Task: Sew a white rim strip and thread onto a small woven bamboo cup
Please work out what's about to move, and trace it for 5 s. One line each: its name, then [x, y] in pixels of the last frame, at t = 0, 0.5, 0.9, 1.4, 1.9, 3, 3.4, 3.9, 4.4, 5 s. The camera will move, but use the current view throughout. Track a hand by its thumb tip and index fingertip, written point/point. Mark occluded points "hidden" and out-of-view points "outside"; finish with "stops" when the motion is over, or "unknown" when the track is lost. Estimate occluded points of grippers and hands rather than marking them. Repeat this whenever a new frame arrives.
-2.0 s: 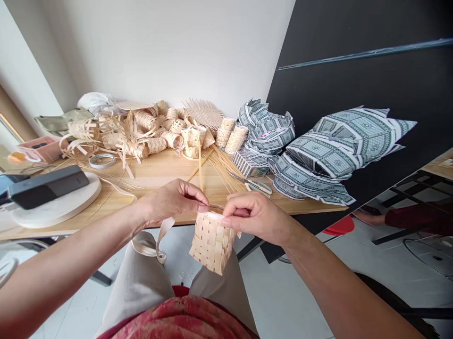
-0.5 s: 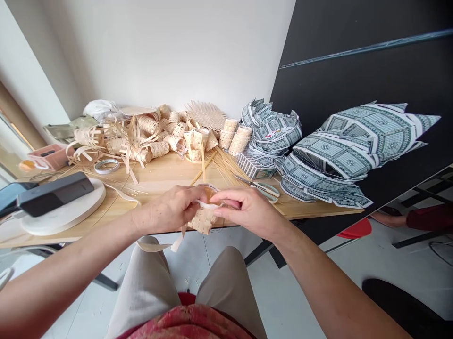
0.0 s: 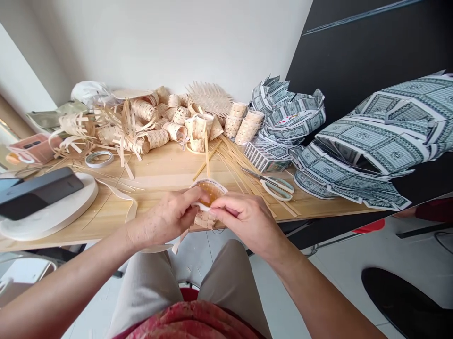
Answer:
small woven bamboo cup: [208, 201] [209, 198] [210, 198] [212, 202] [215, 197] [215, 213] [224, 244] [222, 242] [217, 235] [212, 215]
long white rim strip: [177, 242] [180, 232] [181, 232] [183, 235] [123, 232] [167, 273] [174, 270] [176, 268] [173, 267] [172, 264]
needle with dark thread: hidden hidden hidden [230, 212] [221, 256] [207, 256] [208, 284] [215, 281] [222, 263] [218, 254]
left hand: [194, 209]/[207, 206] [210, 204]/[200, 213] [210, 205]/[213, 207] [208, 208]/[213, 211] [203, 237]/[214, 229] [207, 242]/[219, 241] [223, 250]/[225, 251] [229, 247]/[224, 246] [217, 235]/[217, 236] [210, 230]/[215, 231]
right hand: [211, 207]/[209, 216] [215, 206]/[215, 217] [217, 207]/[216, 215] [245, 193]/[237, 194] [257, 224]/[248, 236] [230, 223]/[230, 236] [231, 230]/[231, 243] [224, 233]/[227, 250] [219, 223]/[222, 239] [214, 216]/[218, 229]

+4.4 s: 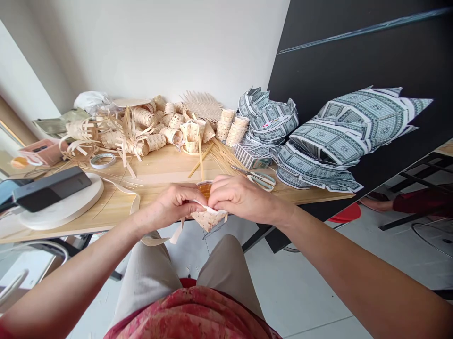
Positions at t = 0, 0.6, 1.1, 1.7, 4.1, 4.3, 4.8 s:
small woven bamboo cup: [209, 210] [205, 196] [203, 184] [182, 171] [170, 174] [190, 182] [194, 178]
long white rim strip: [176, 234] [175, 232] [174, 230] [169, 215] [153, 219] [165, 233] [172, 228]
needle with dark thread: [212, 231] [210, 225] [216, 211] [224, 206] hidden [199, 228] [195, 216]
left hand: [208, 208]/[209, 212] [203, 205]/[207, 207] [196, 200]/[209, 198] [178, 185]/[187, 184] [156, 177]/[157, 179] [174, 182]/[174, 184] [187, 188]/[186, 186]
right hand: [210, 202]/[213, 214] [206, 197]/[209, 207] [221, 191]/[219, 191] [246, 219]/[246, 218] unknown

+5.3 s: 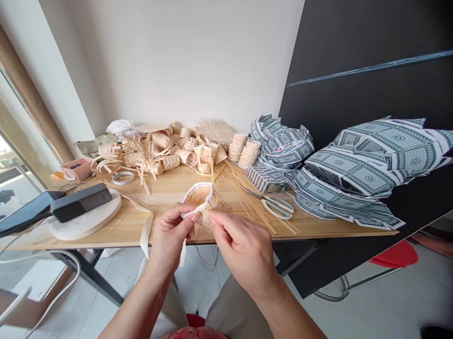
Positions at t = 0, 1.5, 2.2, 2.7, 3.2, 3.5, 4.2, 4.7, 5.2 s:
small woven bamboo cup: [206, 202] [209, 208] [214, 237] [207, 243] [205, 243] [206, 235] [207, 217] [206, 216] [209, 218]
long white rim strip: [183, 253] [144, 237] [176, 261] [172, 263] [171, 265] [173, 262] [150, 228] stops
needle with dark thread: [206, 245] hidden [248, 201] [272, 201] [281, 203] [287, 204] [212, 259] [220, 266] [227, 274]
left hand: [200, 213]/[199, 212] [208, 235]/[218, 230] [212, 229]/[217, 229] [205, 225]/[208, 226] [205, 228]/[205, 227] [206, 230]/[210, 232] [197, 246]/[203, 246] [197, 244]/[204, 243] [200, 245]/[208, 246]
right hand: [219, 216]/[208, 223] [224, 222]/[220, 231] [279, 166]/[288, 174] [352, 176]/[353, 172] unknown

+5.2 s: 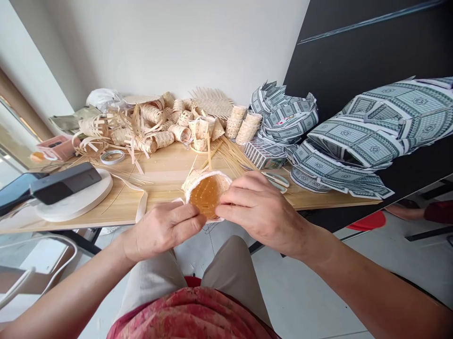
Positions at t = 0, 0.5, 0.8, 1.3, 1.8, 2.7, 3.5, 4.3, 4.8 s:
small woven bamboo cup: [206, 194] [216, 221] [217, 214] [213, 213] [211, 206] [206, 184] [185, 167] [198, 180] [159, 154]
long white rim strip: [142, 207] [176, 236] [178, 238] [177, 236] [177, 234] [178, 235] [171, 232] [174, 235] [159, 231]
needle with dark thread: [225, 247] [232, 253] [216, 247] [228, 234] [223, 229] [225, 212] [208, 205] [197, 205] [234, 200]
left hand: [196, 222]/[204, 222] [209, 221]/[215, 227] [210, 215]/[215, 221] [208, 211]/[208, 216] [204, 210]/[209, 214] [196, 200]/[210, 198] [185, 182]/[192, 180] [196, 191]/[204, 189] [164, 173]/[170, 168]
right hand: [220, 205]/[221, 215] [220, 209]/[220, 218] [219, 208]/[219, 223] [216, 203]/[217, 210] [211, 199]/[215, 211] [245, 215]/[240, 201] [239, 222]/[237, 220] [196, 230]/[187, 237] [306, 220]/[307, 230]

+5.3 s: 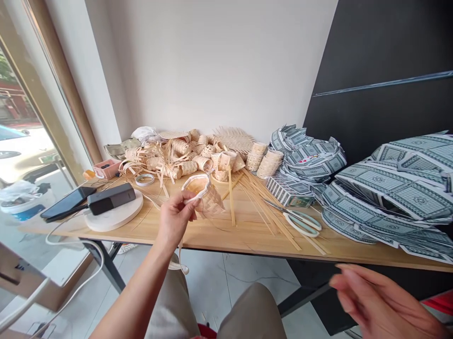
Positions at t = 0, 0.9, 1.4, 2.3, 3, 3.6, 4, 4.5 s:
small woven bamboo cup: [204, 196] [235, 211] [224, 200] [231, 210] [234, 213] [242, 236] [235, 242] [241, 248]
long white rim strip: [180, 256] [211, 254] [174, 233] [172, 232] [170, 234] [199, 269] [197, 261] [200, 267]
needle with dark thread: [255, 268] [235, 258] [233, 260] [231, 259] [253, 240] [275, 221] [313, 221] [323, 231]
left hand: [198, 199]/[196, 200] [229, 219]/[226, 219] [229, 222]/[231, 224] [230, 233]/[236, 234] [230, 237]/[238, 236] [240, 243]/[245, 245] [234, 240]/[235, 241] [237, 242]/[236, 244]
right hand: [344, 273]/[344, 268] [247, 223]/[240, 233] [249, 226]/[243, 237] [241, 233]/[239, 239] [254, 228]/[247, 230] [301, 191]/[306, 202] [408, 194]/[425, 198] [430, 201]/[448, 219]

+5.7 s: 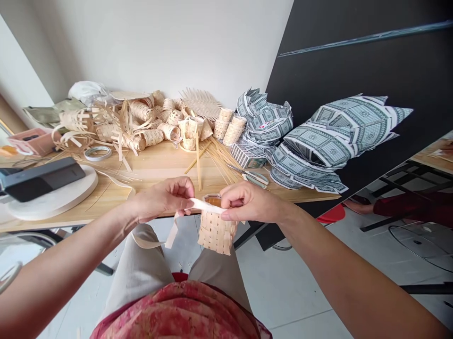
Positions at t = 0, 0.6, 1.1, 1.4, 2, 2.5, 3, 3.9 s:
small woven bamboo cup: [217, 227] [216, 233] [213, 230] [211, 228] [207, 228] [208, 218] [212, 185] [197, 183]
long white rim strip: [171, 234] [176, 237] [173, 230] [174, 223] [177, 234] [179, 224] [136, 196] [131, 199]
needle with dark thread: hidden hidden hidden hidden hidden hidden [214, 217] [206, 225]
left hand: [200, 205]/[194, 200] [209, 200]/[210, 204] [214, 208]/[211, 206] [205, 208]/[209, 213] [203, 204]/[207, 208] [206, 201]/[213, 199] [208, 204]/[211, 207] [189, 209]/[195, 206]
right hand: [220, 216]/[236, 217] [224, 222]/[241, 219] [220, 223]/[241, 219] [217, 220]/[237, 220] [216, 215]/[232, 214] [215, 206]/[224, 210] [235, 184]/[220, 182] [216, 191]/[215, 203]

